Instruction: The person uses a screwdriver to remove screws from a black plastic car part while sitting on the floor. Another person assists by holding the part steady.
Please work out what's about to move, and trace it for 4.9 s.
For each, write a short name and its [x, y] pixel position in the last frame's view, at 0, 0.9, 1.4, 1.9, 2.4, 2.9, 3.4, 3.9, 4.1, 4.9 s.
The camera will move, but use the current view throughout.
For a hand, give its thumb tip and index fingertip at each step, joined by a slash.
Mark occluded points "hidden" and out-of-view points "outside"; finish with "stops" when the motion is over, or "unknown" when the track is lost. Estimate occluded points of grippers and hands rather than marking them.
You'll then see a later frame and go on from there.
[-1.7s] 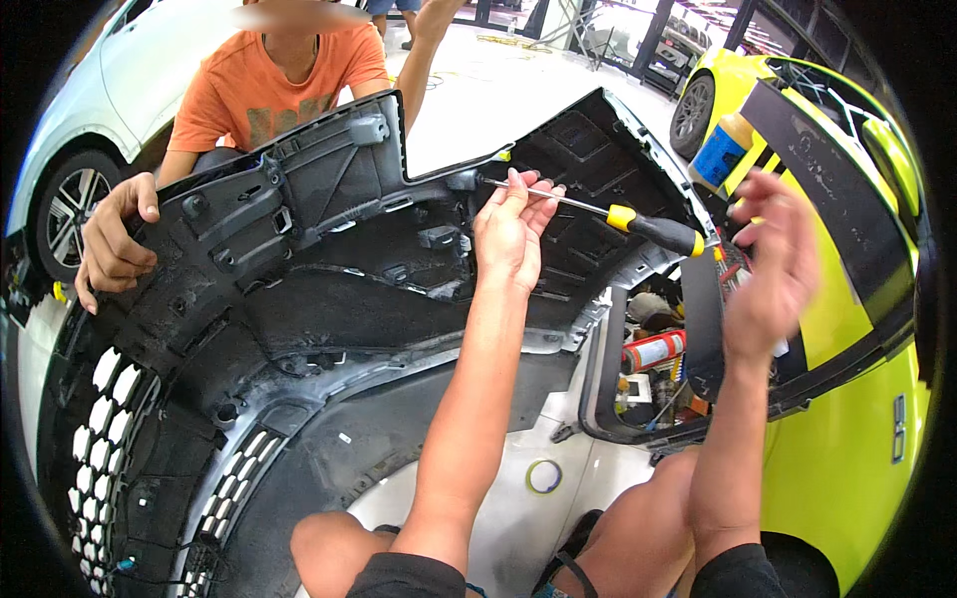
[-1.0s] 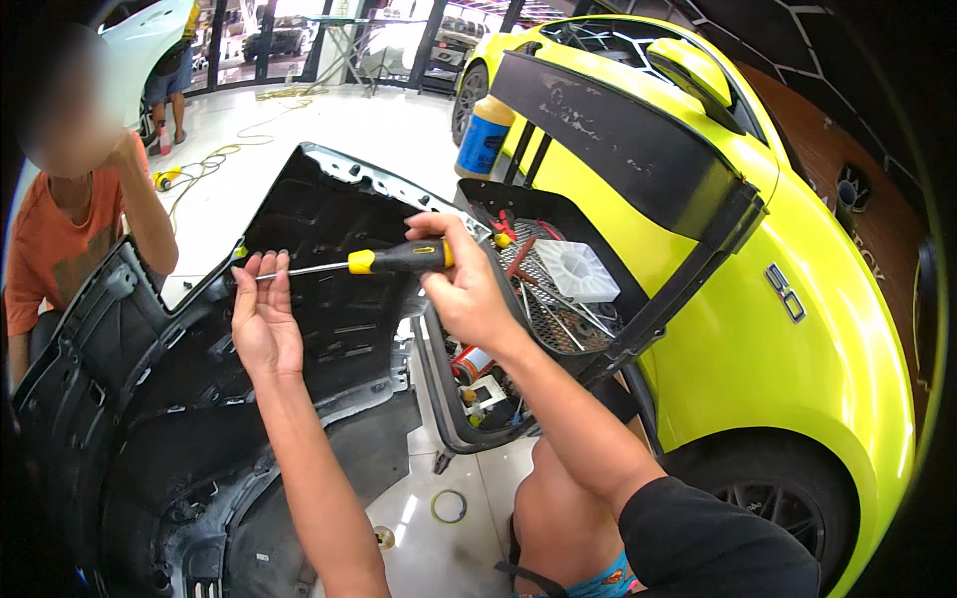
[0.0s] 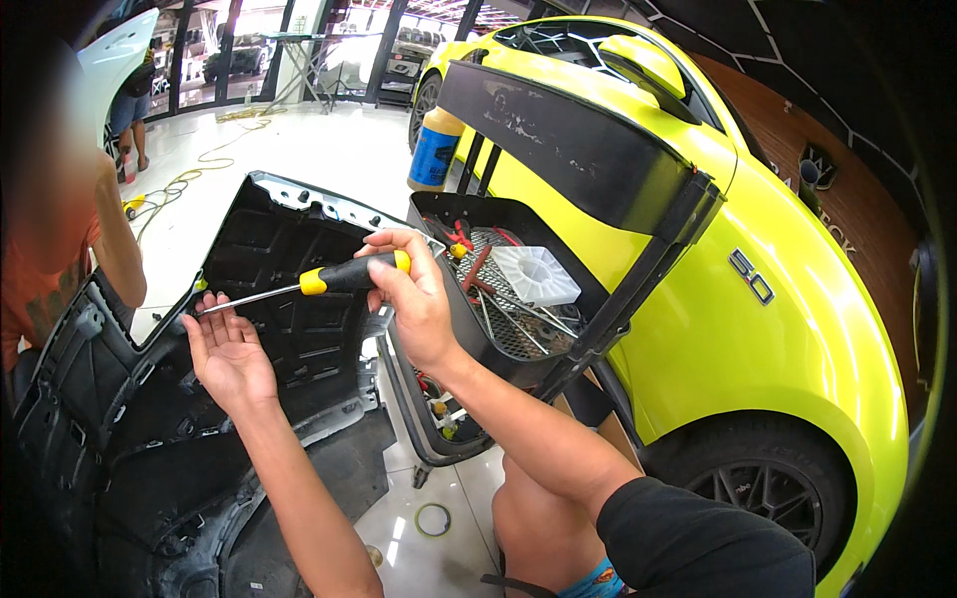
yellow and black screwdriver: [314, 281] [316, 289] [446, 362] [406, 397] [387, 391] [339, 281] [309, 309] [290, 344] [282, 342] [274, 326]
left hand: [183, 319]/[199, 302] [193, 316]/[206, 296] [360, 279]/[362, 275] [379, 555]/[379, 553] [391, 536]/[385, 531] [225, 291]/[243, 244] [192, 325]/[202, 292] [190, 353]/[197, 325] [184, 351]/[192, 326] [182, 345]/[191, 326]
right hand: [371, 273]/[370, 245] [376, 275]/[385, 241] [446, 284]/[443, 239] [384, 325]/[368, 305] [368, 326]/[366, 296] [414, 265]/[431, 230] [388, 284]/[376, 273] [348, 326]/[340, 318] [338, 323]/[331, 317] [325, 302]/[318, 290]

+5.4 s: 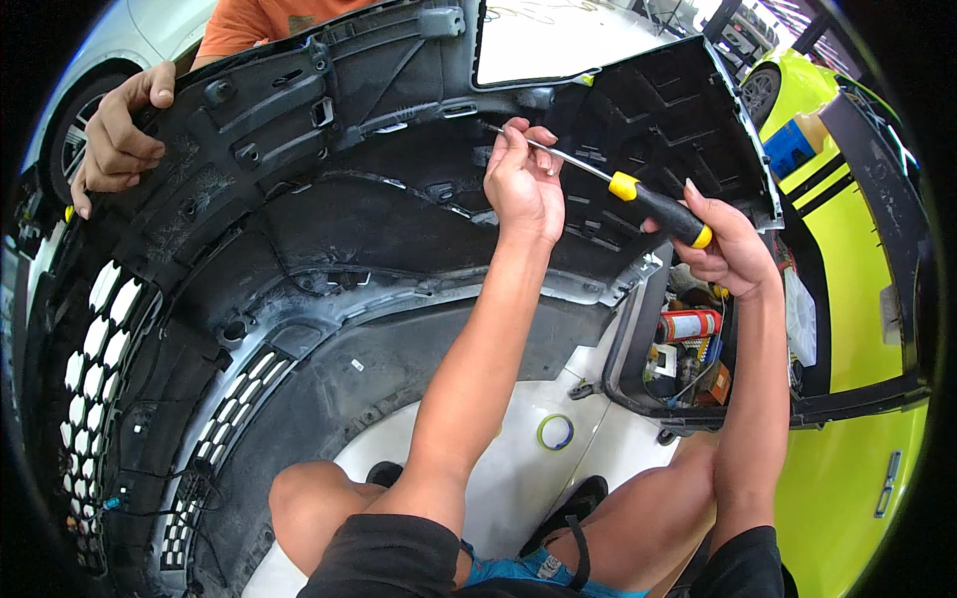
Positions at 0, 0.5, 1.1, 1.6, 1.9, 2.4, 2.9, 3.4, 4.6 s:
yellow and black screwdriver: [624, 185] [623, 173] [640, 179] [628, 175] [633, 174] [634, 172] [630, 173] [628, 160] [603, 159]
left hand: [505, 122]/[521, 118] [500, 119]/[516, 117] [513, 129]/[533, 125] [516, 128]/[524, 129] [520, 130]/[529, 128] [524, 132]/[533, 130] [519, 127]/[527, 124] [488, 121]/[512, 118] [563, 148]/[572, 148]
right hand: [692, 182]/[660, 224] [666, 202]/[663, 212] [677, 203]/[675, 192] [678, 174]/[669, 208] [684, 170]/[678, 206] [685, 166]/[688, 205] [680, 173]/[676, 206] [672, 190]/[676, 165] [665, 167]/[673, 177]

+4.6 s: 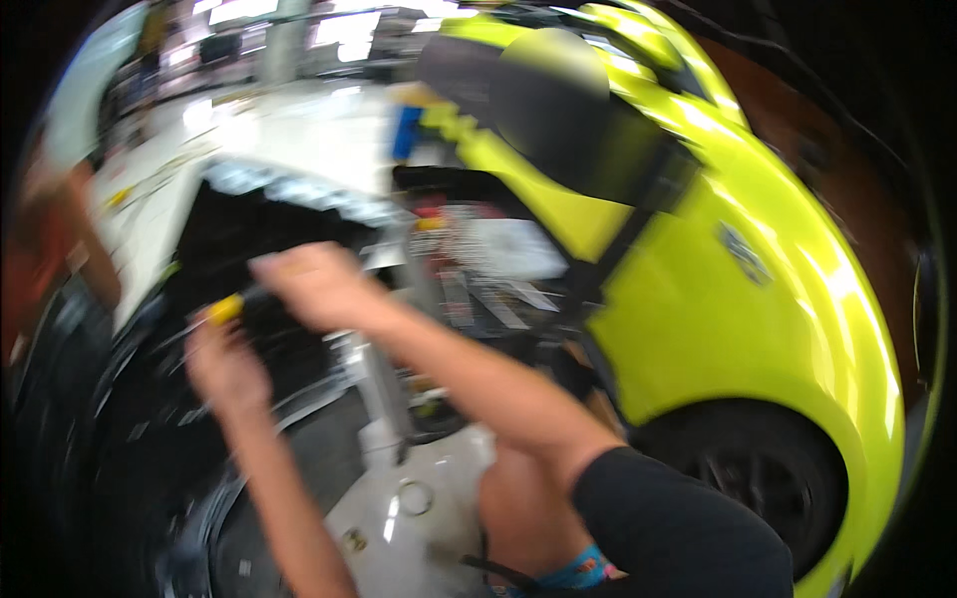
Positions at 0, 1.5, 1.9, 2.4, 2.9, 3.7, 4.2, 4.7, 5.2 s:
yellow and black screwdriver: [226, 309] [247, 299] [242, 292] [242, 300] [239, 294] [255, 289] [272, 291] [268, 295] [278, 318]
left hand: [205, 317]/[213, 310] [178, 327]/[178, 309] [177, 324]/[175, 316] [144, 362]/[157, 342] [171, 315]/[195, 330] [150, 344]/[164, 332] [157, 352]/[172, 348] [166, 345]/[160, 353] [302, 433]/[294, 426]
right hand: [254, 288]/[277, 281] [281, 261]/[285, 248] [288, 242]/[289, 261] [286, 252]/[281, 261] [275, 276]/[274, 230] [307, 256]/[302, 233] [315, 255]/[310, 236] [312, 259]/[307, 238] [308, 256]/[300, 246]

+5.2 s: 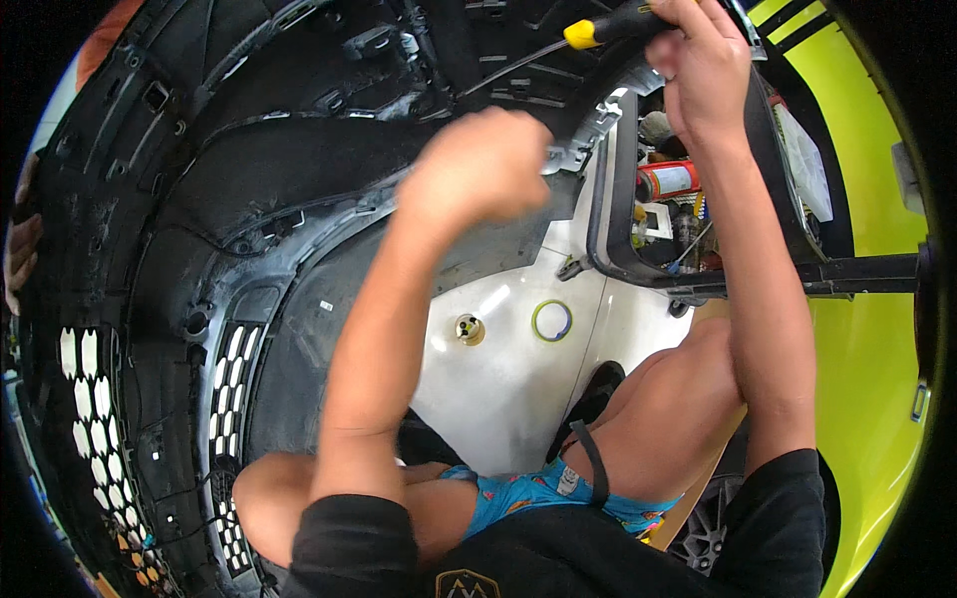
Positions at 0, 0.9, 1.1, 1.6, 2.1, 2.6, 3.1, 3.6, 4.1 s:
yellow and black screwdriver: [580, 34] [574, 75] [565, 80] [549, 114] [540, 122] [541, 115] [545, 119] [543, 122] [538, 131]
left hand: [522, 182]/[514, 169] [470, 346]/[468, 348] [530, 225]/[533, 228] [451, 111]/[476, 109] [459, 107]/[475, 118] [463, 102]/[477, 118] [466, 108]/[480, 124] [463, 111]/[476, 123] [453, 111]/[470, 121]
right hand: outside [645, 43]/[639, 26] [632, 60]/[622, 46] [614, 118]/[603, 108] [605, 123]/[596, 113] [607, 118]/[598, 111] [611, 119]/[599, 112] [609, 124]/[596, 115] [563, 132]/[568, 151]

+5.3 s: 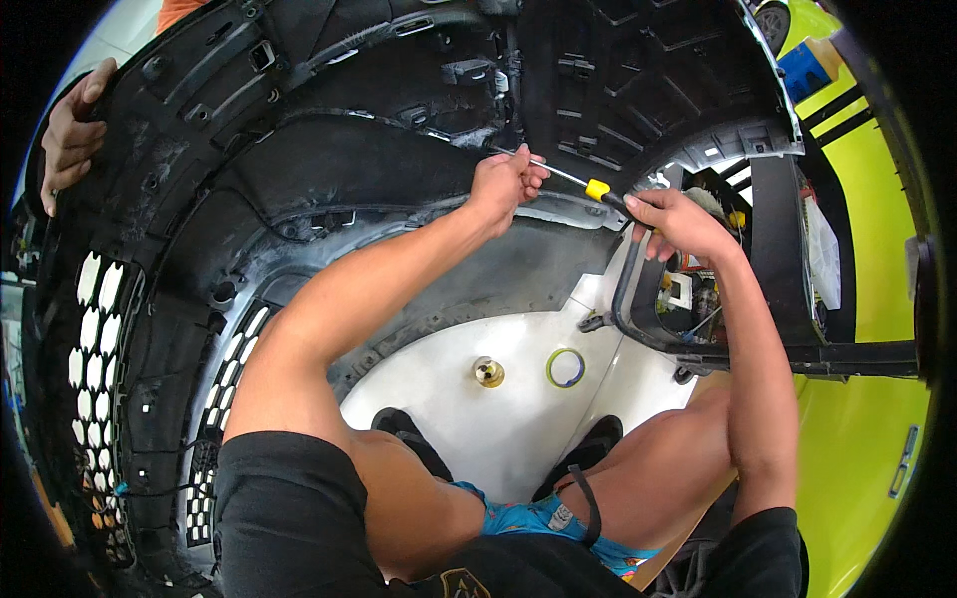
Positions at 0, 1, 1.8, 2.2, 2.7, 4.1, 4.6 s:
left hand: [525, 144]/[539, 163] [529, 141]/[545, 156] [547, 142]/[563, 164] [543, 144]/[560, 164] [534, 147]/[553, 163] [512, 140]/[538, 154] [510, 139]/[526, 155]
right hand: [630, 210]/[631, 218] [664, 182]/[659, 215] [659, 204]/[663, 177] [656, 204]/[653, 201] [668, 189]/[651, 204] [656, 191]/[649, 193] [641, 202]/[639, 192]

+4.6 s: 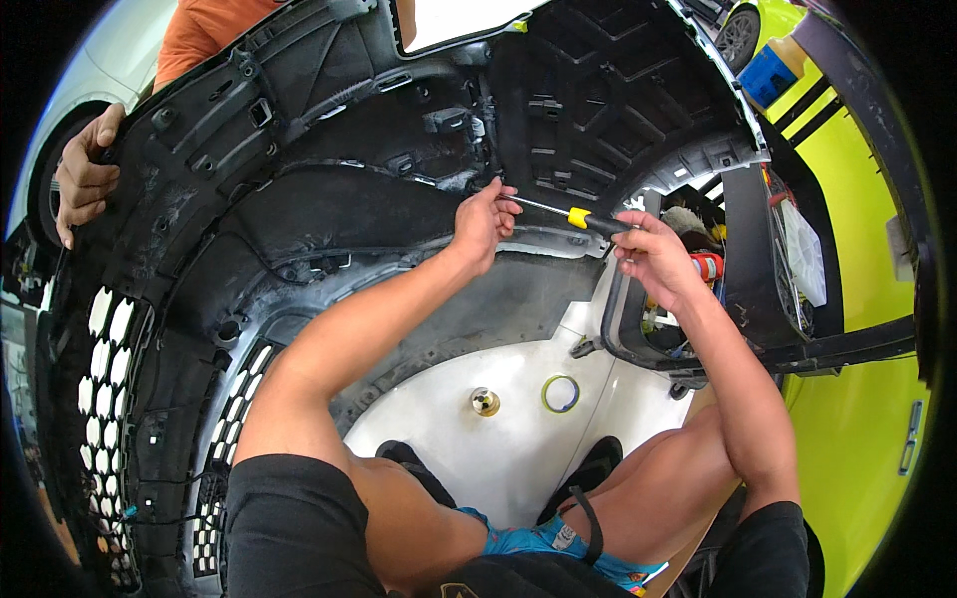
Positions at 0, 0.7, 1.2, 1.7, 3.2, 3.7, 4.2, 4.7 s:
yellow and black screwdriver: [579, 218] [580, 222] [598, 229] [628, 248] [615, 247] [603, 247] [549, 239] [547, 249]
left hand: [494, 180]/[510, 194] [477, 187]/[502, 189] [488, 193]/[514, 197] [502, 315]/[495, 321] [491, 207]/[495, 213] [453, 201]/[461, 206] [365, 173]/[377, 182] [363, 163]/[375, 182]
right hand: [619, 230]/[617, 221] [618, 226]/[616, 221] [641, 234]/[638, 228] [644, 218]/[650, 214] [644, 214]/[649, 218] [631, 214]/[635, 217] [577, 202]/[582, 203] [571, 213]/[576, 213]

